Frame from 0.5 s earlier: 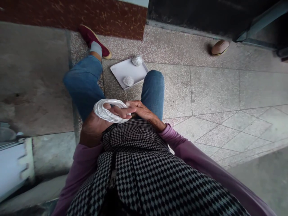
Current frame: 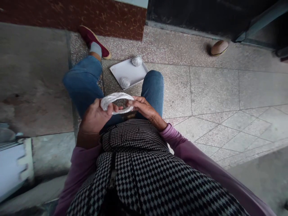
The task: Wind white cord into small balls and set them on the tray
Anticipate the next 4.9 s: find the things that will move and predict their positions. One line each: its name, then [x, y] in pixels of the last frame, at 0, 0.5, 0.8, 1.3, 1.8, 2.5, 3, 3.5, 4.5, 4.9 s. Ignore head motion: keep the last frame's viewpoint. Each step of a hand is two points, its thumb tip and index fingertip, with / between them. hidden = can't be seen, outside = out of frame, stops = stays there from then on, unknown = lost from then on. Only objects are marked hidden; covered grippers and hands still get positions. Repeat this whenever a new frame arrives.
white cord bundle: [117, 102] [119, 98] [122, 98] [125, 99] [126, 102] [127, 105] [116, 101] [123, 107] [132, 99] [129, 100]
white cord ball: [125, 82] [128, 80] [128, 81] [128, 81] [127, 82] [136, 73] [138, 70] stops
left hand: [101, 98]/[106, 110] [112, 93]/[112, 97] [123, 95]/[122, 98] [127, 105]/[124, 110] [121, 104]/[122, 106] [129, 107]/[130, 103] [118, 100]/[117, 100] [125, 109]/[119, 106] [122, 105]/[117, 97] [132, 107]/[128, 102]
right hand: [119, 98]/[127, 106] [118, 99]/[125, 106] [118, 100]/[123, 103] [129, 103]/[123, 95] [127, 105]/[130, 105] [124, 102]/[127, 105] [131, 96]/[132, 101] [118, 110]/[122, 105] [128, 98]/[135, 97] [125, 97]/[132, 97]

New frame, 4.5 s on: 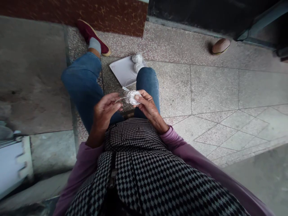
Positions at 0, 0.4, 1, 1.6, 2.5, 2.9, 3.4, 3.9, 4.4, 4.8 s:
white cord bundle: [133, 98] [130, 98] [127, 104] [129, 107] [127, 104] [129, 109] [130, 110] [127, 108] [120, 101] [119, 99]
left hand: [123, 104]/[118, 95] [132, 106]/[128, 100] [128, 105]/[122, 111] [129, 110]/[123, 113] [130, 105]/[125, 105] [130, 108]/[127, 109] [130, 109]/[128, 113] [127, 106]/[124, 108] [121, 100]/[115, 101] [124, 100]/[115, 102]
right hand: [129, 96]/[136, 96] [126, 96]/[133, 96] [121, 103]/[118, 99] [121, 101]/[119, 104] [122, 104]/[127, 105] [122, 94]/[121, 94] [122, 102]/[130, 103] [125, 107]/[134, 109] [115, 110]/[122, 114] [119, 102]/[127, 108]

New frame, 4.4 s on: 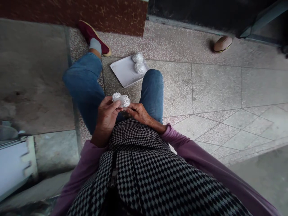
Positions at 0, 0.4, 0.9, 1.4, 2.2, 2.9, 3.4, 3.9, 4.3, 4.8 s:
white cord bundle: [121, 100] [120, 99] [118, 97] [128, 103] [122, 103] [121, 99] [120, 100] [125, 107] [121, 100] [126, 105]
left hand: [122, 100]/[116, 101] [125, 100]/[116, 102] [121, 97]/[111, 99] [128, 106]/[124, 97] [127, 107]/[121, 102] [126, 103]/[117, 97] [123, 99]/[121, 99] [130, 110]/[127, 107] [125, 101]/[118, 98] [130, 107]/[126, 104]
right hand: [116, 109]/[123, 113] [120, 101]/[127, 107] [112, 110]/[120, 116] [123, 93]/[128, 100] [121, 105]/[130, 110] [118, 101]/[121, 104] [121, 101]/[124, 106] [117, 100]/[127, 105] [119, 111]/[130, 115] [121, 96]/[133, 104]

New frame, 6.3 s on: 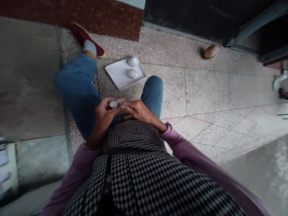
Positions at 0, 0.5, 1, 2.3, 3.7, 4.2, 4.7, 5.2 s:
white cord bundle: [116, 104] [115, 102] [123, 106] [123, 107] [116, 103] [118, 104] [123, 107] [113, 102]
white cord ball: [132, 73] [132, 74] [135, 76] [136, 76] stops
left hand: [124, 105]/[115, 103] [118, 104]/[111, 100] [125, 109]/[120, 103] [126, 110]/[120, 105] [117, 106]/[111, 102] [124, 106]/[114, 101] [123, 107]/[121, 101] [118, 102]/[109, 98]
right hand: [117, 107]/[123, 114] [113, 114]/[123, 119] [119, 94]/[128, 103] [116, 98]/[127, 105] unknown

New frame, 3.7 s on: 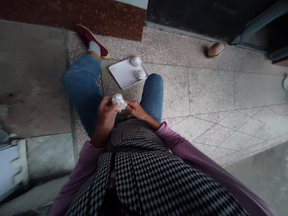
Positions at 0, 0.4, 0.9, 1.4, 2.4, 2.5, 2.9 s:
white cord bundle: [119, 101] [121, 102] [126, 105] [116, 100] [121, 101] [122, 101] [118, 104]
left hand: [120, 104]/[115, 101] [127, 104]/[117, 100] [126, 105]/[124, 100] [121, 100]/[112, 96] [123, 104]/[118, 96] [124, 105]/[119, 96] [123, 101]/[121, 103]

